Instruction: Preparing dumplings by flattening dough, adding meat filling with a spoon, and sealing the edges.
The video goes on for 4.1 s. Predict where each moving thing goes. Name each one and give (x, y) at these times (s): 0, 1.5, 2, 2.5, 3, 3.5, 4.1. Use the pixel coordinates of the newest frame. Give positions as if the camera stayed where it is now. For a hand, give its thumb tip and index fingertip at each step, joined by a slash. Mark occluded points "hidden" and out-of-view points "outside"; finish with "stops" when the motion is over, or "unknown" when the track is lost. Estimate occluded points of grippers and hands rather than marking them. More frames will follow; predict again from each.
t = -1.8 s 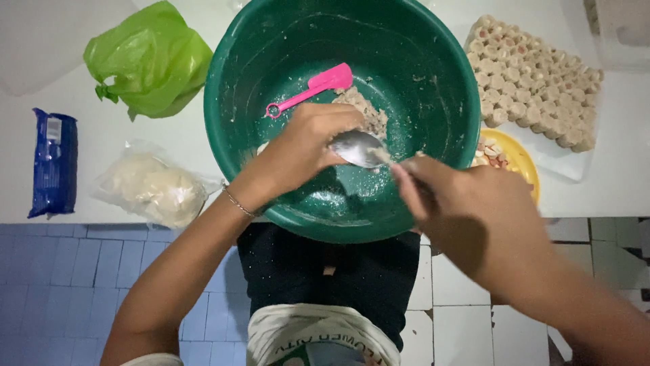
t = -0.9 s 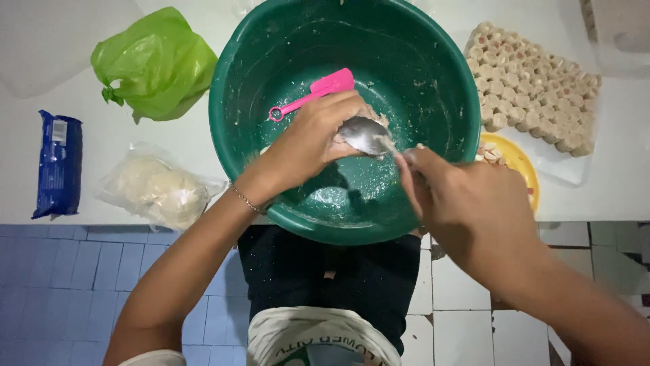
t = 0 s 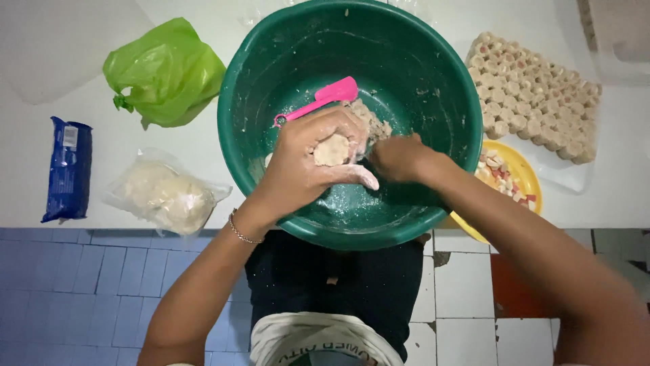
dumpling wrapper with meat filling: (331, 150) (410, 201) (536, 139) (511, 136) stops
dumpling wrapper with meat filling: hidden (283, 170) (283, 170) (283, 170) (283, 170) (285, 183) (277, 190)
left hand: (378, 189)/(352, 155) (375, 177)/(393, 151) (367, 218)/(353, 193) (359, 215)/(345, 191) (356, 222)/(339, 198) (307, 181)/(302, 163) (290, 166)/(282, 173)
right hand: (372, 161)/(386, 172) (416, 216)/(419, 180) (532, 143)/(544, 129) (507, 139)/(524, 128) (523, 134)/(541, 121) (398, 179)/(409, 198) (390, 183)/(404, 206)

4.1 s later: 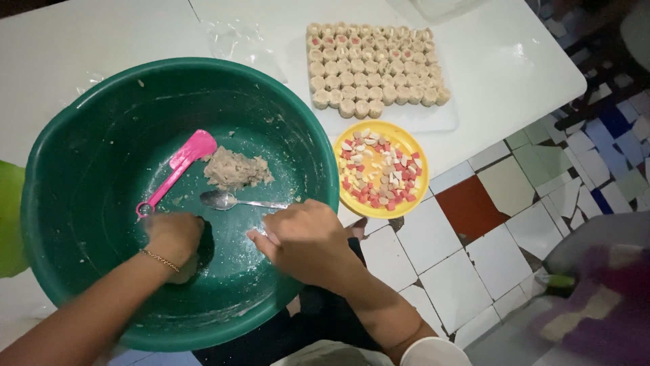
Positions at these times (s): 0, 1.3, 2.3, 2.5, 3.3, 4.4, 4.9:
metal spoon: (239, 201) (223, 201) (223, 202) (221, 183) (232, 195) (180, 229) (201, 222)
dumpling wrapper with meat filling: (183, 268) (172, 228) (148, 227) (147, 231) (101, 224) (107, 247) (159, 230)
left hand: (186, 236)/(183, 246) (176, 243)/(186, 221) (172, 226)/(163, 219) (161, 219)/(163, 213) (106, 221)/(105, 220) (127, 269)/(118, 219) (119, 238)/(166, 202)
right hand: (257, 231)/(282, 245) (250, 196)/(252, 191) (247, 196)/(252, 200) (240, 164)/(254, 173) (260, 215)/(262, 209) (222, 227)/(259, 242) (260, 236)/(285, 247)

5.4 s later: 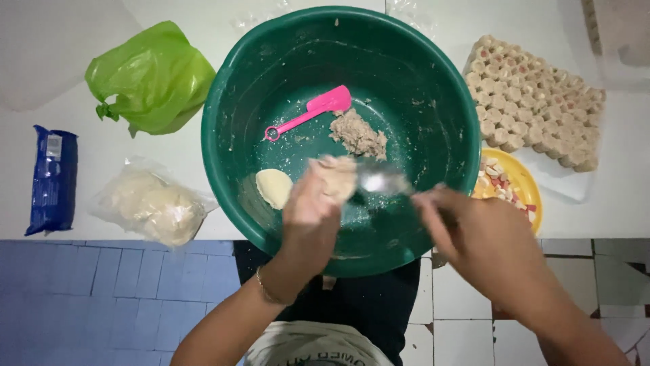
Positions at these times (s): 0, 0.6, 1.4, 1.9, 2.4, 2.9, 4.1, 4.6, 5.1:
metal spoon: (391, 183) (436, 136) (441, 156) (391, 201) (371, 197) (358, 185) (368, 119) (379, 175) (356, 188)
dumpling wrapper with meat filling: (336, 178) (372, 211) (319, 169) (331, 191) (329, 190) (324, 181) (301, 170) (308, 173) (322, 183)
left hand: (337, 195)/(339, 161) (408, 247)/(377, 176) (354, 205)/(345, 151) (357, 220)/(361, 188) (351, 199)/(351, 183) (352, 208)/(350, 175) (318, 197)/(306, 179) (330, 191)/(319, 170) (340, 199)/(339, 168)
right hand: (420, 207)/(418, 213) (387, 217)/(394, 195) (431, 206)/(422, 219) (421, 232)/(420, 246) (408, 220)/(414, 245) (387, 213)/(395, 226) (387, 147)/(391, 146) (412, 200)/(416, 202) (396, 220)/(394, 221)

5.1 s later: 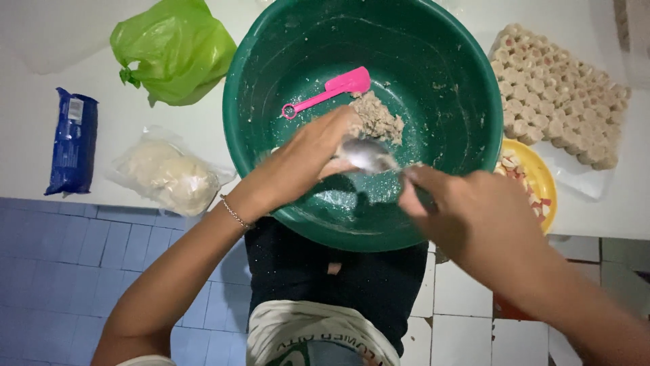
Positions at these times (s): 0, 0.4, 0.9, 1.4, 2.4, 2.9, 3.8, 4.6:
metal spoon: (376, 158) (373, 155) (384, 149) (373, 156) (365, 146) (387, 137) (373, 137) (346, 161)
dumpling wrapper with meat filling: (341, 150) (347, 144) (340, 138) (330, 150) (337, 137) (338, 120) (312, 125) (331, 120)
left hand: (359, 168)/(360, 137) (364, 175)/(368, 139) (359, 167)/(355, 131) (352, 169)/(364, 147) (372, 169)/(366, 134) (361, 158)/(362, 102) (345, 155)/(342, 103) (319, 132)/(353, 79)
right hand: (415, 190)/(412, 193) (406, 186)/(413, 188) (421, 180)/(438, 207) (413, 186)/(421, 209) (397, 179)/(403, 180) (419, 170)/(431, 185) (392, 158)/(403, 170) (354, 163)/(371, 107)

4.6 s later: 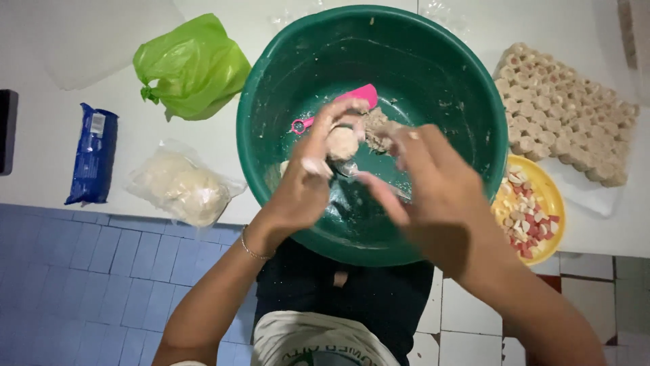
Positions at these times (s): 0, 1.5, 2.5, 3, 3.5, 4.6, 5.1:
metal spoon: (350, 173) (350, 173) (350, 173) (333, 164) (326, 172) (332, 175) (338, 58)
dumpling wrapper with meat filling: (341, 142) (582, 171) (554, 157) stops
round dough wrapper: hidden (319, 177) (319, 177) (306, 184) (296, 189) (303, 153) (335, 104)
left hand: (330, 156)/(362, 103) (341, 180)/(344, 171) (359, 186)/(352, 164) (315, 176)/(308, 178) (303, 166)/(296, 176) (288, 148)/(289, 154) (320, 105)/(325, 107)
right hand: (362, 181)/(379, 129) (573, 177)/(587, 164) (561, 164)/(578, 144) (366, 183)/(365, 181) (364, 186)/(359, 186) (375, 173)/(375, 179) (346, 127)/(334, 110)

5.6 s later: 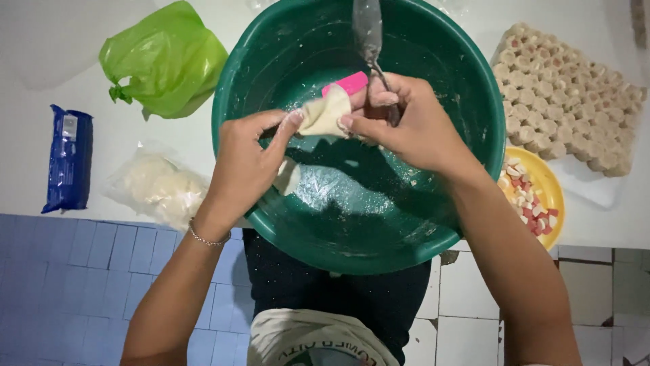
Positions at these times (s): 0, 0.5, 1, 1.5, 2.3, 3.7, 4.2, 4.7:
metal spoon: (370, 46) (370, 59) (360, 69) (347, 90) (334, 92) (385, 135) (376, 150) (366, 137)
round dough wrapper: (325, 115) (335, 136) (324, 141) (325, 143) (312, 147) (278, 134) (276, 132) (244, 126)
left hand: (300, 118)/(304, 125) (341, 158)/(326, 140) (316, 147)/(319, 119) (315, 146)/(317, 134) (303, 146)/(308, 138) (279, 139)/(288, 128) (279, 146)/(278, 119) (242, 134)/(258, 114)
right hand: (344, 121)/(364, 120) (337, 142)/(390, 133) (340, 131)/(376, 137) (333, 148)/(329, 147) (327, 146)/(344, 156) (412, 163)/(403, 139) (405, 179)/(389, 163) (389, 165)/(392, 176)

